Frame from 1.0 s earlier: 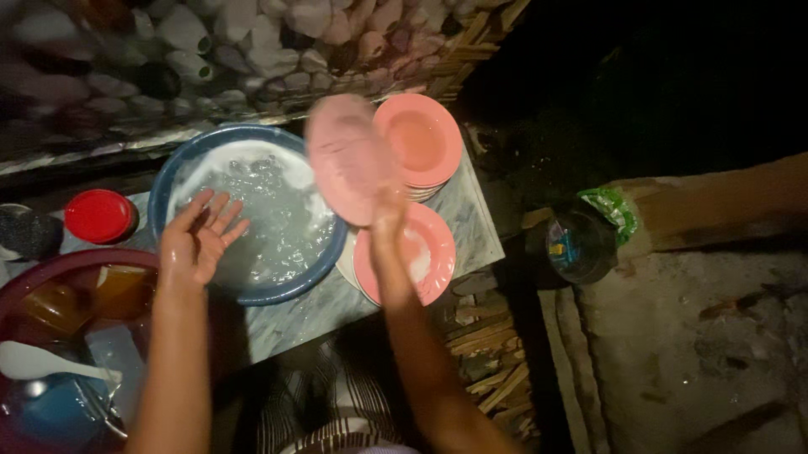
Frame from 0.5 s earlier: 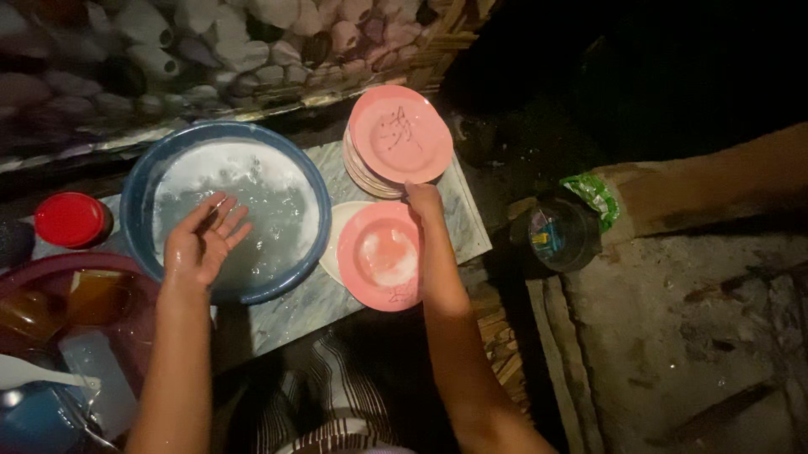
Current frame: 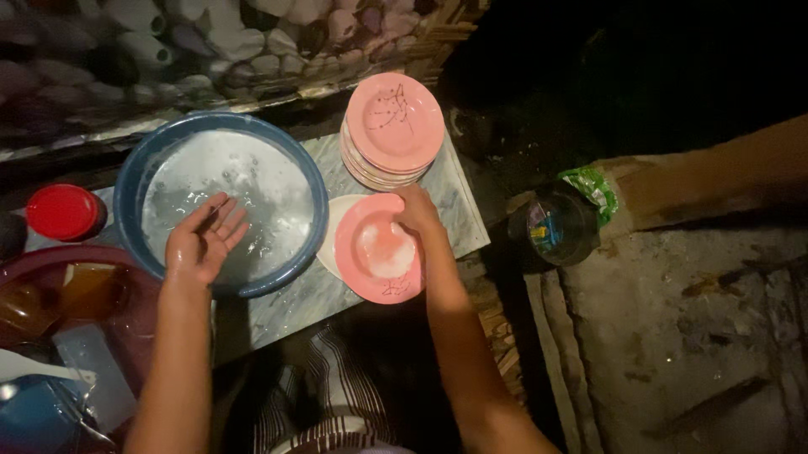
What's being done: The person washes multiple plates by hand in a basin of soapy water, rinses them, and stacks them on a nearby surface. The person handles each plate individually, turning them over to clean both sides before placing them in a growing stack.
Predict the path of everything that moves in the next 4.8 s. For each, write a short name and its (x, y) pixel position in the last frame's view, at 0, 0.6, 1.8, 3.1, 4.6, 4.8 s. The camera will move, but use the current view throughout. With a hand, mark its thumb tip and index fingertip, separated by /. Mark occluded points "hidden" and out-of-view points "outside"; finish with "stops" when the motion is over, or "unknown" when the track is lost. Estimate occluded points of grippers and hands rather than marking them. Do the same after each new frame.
deep pink plate: (383, 248) (299, 170) (182, 231) (189, 223) (206, 210) (212, 200)
left hand: (207, 207)/(224, 197) (162, 239)/(179, 230) (118, 226)/(142, 231) (119, 233)/(129, 224) (175, 210)/(182, 203) (174, 219)/(177, 218)
right hand: (391, 218)/(393, 193) (343, 163)/(341, 156) (160, 273)/(145, 258) (283, 194)/(277, 197) (157, 208)/(163, 195) (206, 157)/(224, 149)

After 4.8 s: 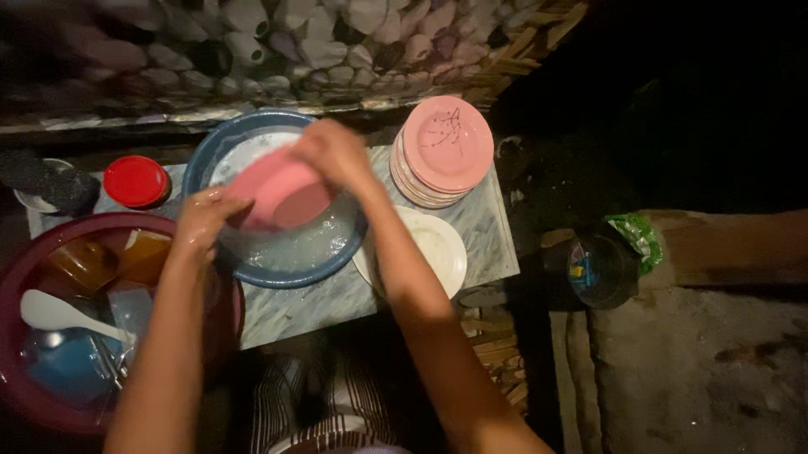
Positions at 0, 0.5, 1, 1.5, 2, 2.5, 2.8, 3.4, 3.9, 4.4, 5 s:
deep pink plate: (283, 189) (255, 210) (253, 205) (413, 159) (448, 144) stops
cream plate: (424, 257) (424, 257) (424, 257) (424, 257) (424, 257) (425, 265) (419, 206) (285, 219) (274, 220) (262, 188) (237, 216)
left hand: (246, 201)/(248, 201) (223, 209)/(233, 202) (230, 199)/(232, 190) (232, 177)/(247, 171) (264, 192)/(278, 187) (277, 198)/(292, 194) (258, 205)/(273, 201) (229, 229)/(233, 226) (222, 204)/(232, 203) (205, 202)/(208, 196) (222, 225)/(221, 203)
right hand: (292, 150)/(307, 145) (328, 187)/(320, 190) (233, 227)/(229, 193) (429, 183)/(444, 180) (455, 181)/(459, 179) (444, 240)/(453, 224) (449, 201)/(457, 190) (325, 198)/(329, 189) (240, 216)/(230, 199) (306, 189)/(303, 188) (318, 210)/(317, 210)

